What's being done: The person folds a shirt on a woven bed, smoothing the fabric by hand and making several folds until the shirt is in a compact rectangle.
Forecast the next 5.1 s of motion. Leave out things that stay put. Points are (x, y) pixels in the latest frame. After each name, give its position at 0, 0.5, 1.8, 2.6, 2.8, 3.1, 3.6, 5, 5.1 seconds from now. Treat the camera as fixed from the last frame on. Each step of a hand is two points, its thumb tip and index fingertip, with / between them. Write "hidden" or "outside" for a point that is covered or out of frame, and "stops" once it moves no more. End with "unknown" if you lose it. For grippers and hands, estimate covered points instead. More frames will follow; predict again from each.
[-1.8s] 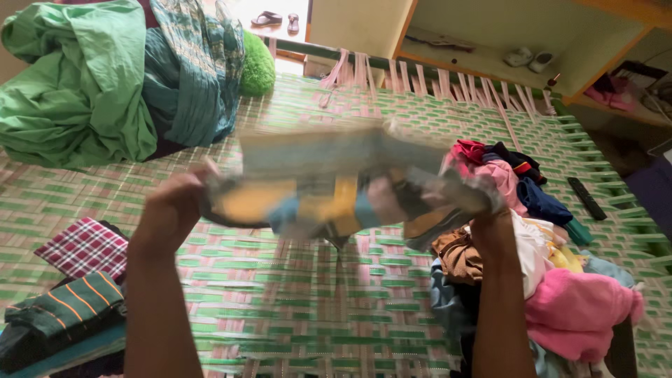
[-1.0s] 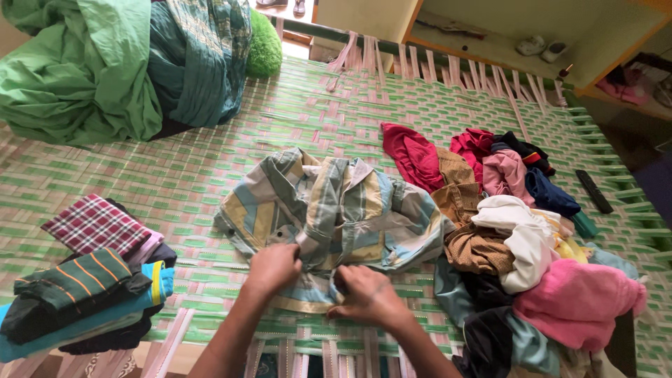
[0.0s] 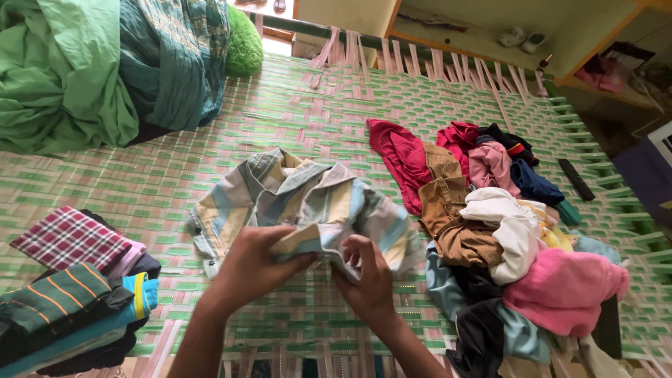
striped pastel collared shirt: (307, 210) (296, 219) (300, 220) (286, 226) (285, 227) (285, 228) (284, 226) stops
left hand: (312, 262)/(307, 246) (235, 187)/(230, 196) (284, 271)/(277, 231) (263, 323)/(227, 257) (263, 323)/(225, 256) (266, 320)/(229, 254) (293, 250)/(280, 218) (288, 278)/(273, 237) (289, 282)/(269, 237)
right hand: (327, 270)/(347, 244) (405, 229)/(398, 216) (346, 283)/(340, 275) (258, 299)/(256, 261) (297, 276)/(298, 243) (335, 250)/(333, 224) (362, 227)/(361, 207) (286, 269)/(287, 242) (286, 277)/(288, 247)

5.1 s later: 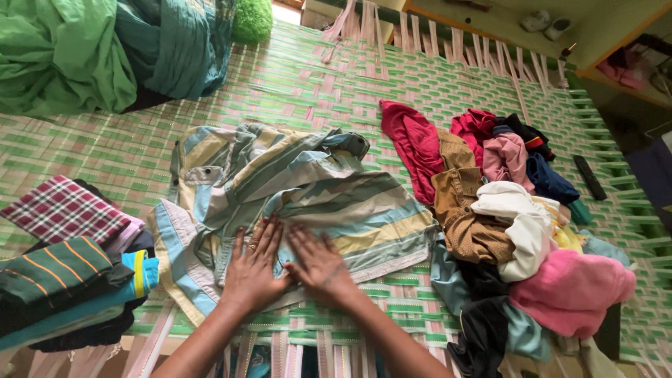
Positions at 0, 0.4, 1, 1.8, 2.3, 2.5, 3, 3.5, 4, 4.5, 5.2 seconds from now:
left hand: (297, 268)/(279, 219) (303, 268)/(280, 218) (299, 267)/(277, 217) (292, 249)/(278, 213) (249, 219)/(230, 202) (249, 230)/(229, 206) (248, 223)/(246, 218) (263, 269)/(267, 262) (286, 233)/(273, 233) (278, 204)/(269, 209) (295, 252)/(292, 220)
right hand: (293, 261)/(296, 230) (387, 215)/(398, 193) (309, 240)/(312, 213) (311, 245)/(315, 214) (346, 151)/(347, 162) (377, 132)/(373, 131) (408, 149)/(414, 141) (412, 233)/(423, 204) (416, 233)/(426, 207) (396, 217)/(399, 204) (296, 259)/(302, 227)

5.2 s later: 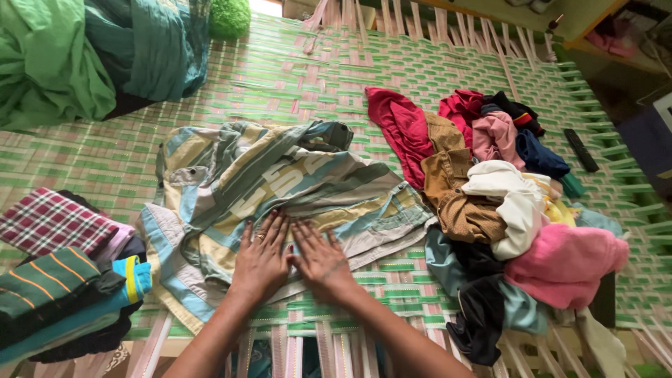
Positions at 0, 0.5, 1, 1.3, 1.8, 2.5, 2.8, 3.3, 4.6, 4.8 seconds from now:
striped pastel collared shirt: (278, 210) (277, 210) (275, 209) (272, 213) (276, 208) (271, 213) (270, 215) (268, 219) stops
left hand: (290, 248)/(284, 217) (291, 247)/(286, 213) (271, 237)/(268, 207) (270, 236)/(268, 206) (270, 237)/(267, 206) (269, 237)/(267, 206) (270, 241)/(267, 212) (269, 241)/(268, 212) (267, 240)/(258, 205) (266, 239)/(258, 205)
right hand: (291, 255)/(295, 223) (378, 218)/(389, 193) (279, 255)/(280, 225) (358, 223)/(362, 196) (282, 244)/(285, 216) (381, 203)/(387, 181) (294, 232)/(296, 202) (350, 204)/(357, 181) (367, 194)/(376, 173) (326, 217)/(330, 198)

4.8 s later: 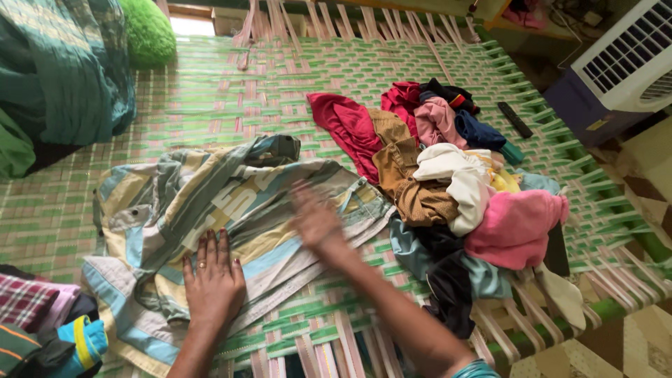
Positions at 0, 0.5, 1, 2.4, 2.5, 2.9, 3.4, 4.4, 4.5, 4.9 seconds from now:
striped pastel collared shirt: (229, 239) (231, 237) (236, 237) (246, 223) (246, 226) (243, 228) (237, 239) (243, 239) (245, 238) (249, 236)
left hand: (235, 261)/(219, 228) (236, 260)/(220, 227) (237, 262)/(219, 230) (230, 246)/(214, 244) (243, 244)/(222, 237) (241, 246)/(229, 242) (249, 271)/(242, 267) (238, 289)/(233, 273) (245, 302)/(245, 272) (240, 318)/(180, 274)
right hand: (293, 226)/(294, 206) (304, 230)/(303, 206) (321, 213)/(323, 186) (316, 209)/(312, 182) (303, 219)/(293, 193) (315, 205)/(294, 193) (339, 206)/(318, 188) (370, 199)/(356, 195) (377, 197)/(365, 193) (385, 198)/(368, 196)

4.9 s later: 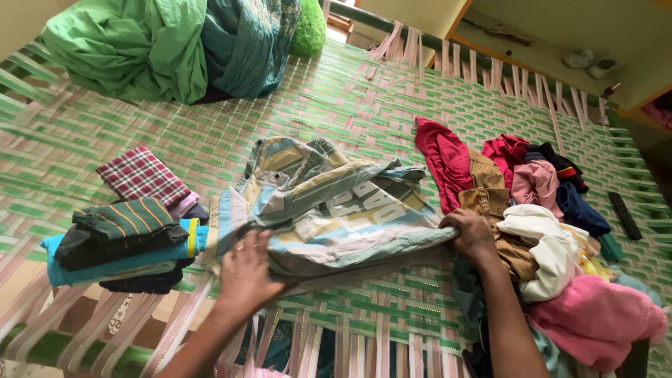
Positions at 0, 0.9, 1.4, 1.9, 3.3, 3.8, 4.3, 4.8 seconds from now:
striped pastel collared shirt: (326, 215) (318, 211) (340, 199) (338, 195) (337, 187) (336, 191) (328, 192) (320, 197)
left hand: (295, 279)/(266, 221) (225, 146)/(221, 144) (274, 113)/(267, 108) (256, 194)/(250, 163) (334, 219)/(332, 207) (312, 217)/(302, 204) (288, 213)/(278, 209) (293, 214)/(285, 200)
right hand: (457, 232)/(441, 224) (375, 173)/(377, 166) (421, 143)/(425, 142) (425, 192)/(439, 176) (450, 229)/(440, 216) (451, 207)/(452, 192) (428, 187)/(438, 171) (422, 180)/(431, 167)

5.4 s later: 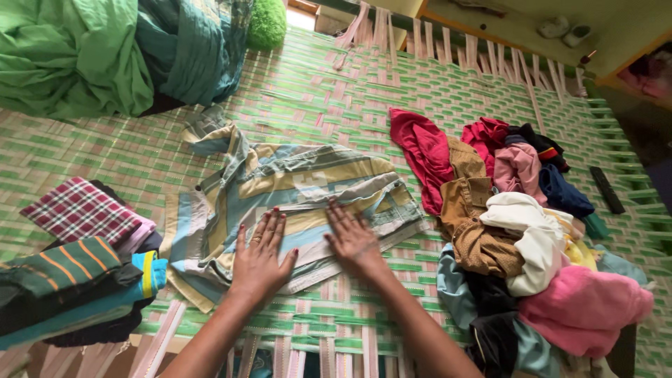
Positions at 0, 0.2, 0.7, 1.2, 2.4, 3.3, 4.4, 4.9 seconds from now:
left hand: (295, 249)/(282, 213) (289, 253)/(273, 214) (219, 234)/(224, 230) (200, 267)/(218, 251) (282, 240)/(273, 210) (281, 237)/(260, 203) (275, 213)/(266, 216) (275, 214)/(267, 217)
right hand: (324, 234)/(328, 206) (366, 212)/(372, 189) (325, 238)/(328, 211) (278, 267)/(270, 251) (281, 254)/(278, 226) (372, 202)/(381, 179) (340, 211)/(348, 187) (300, 225)/(302, 205)

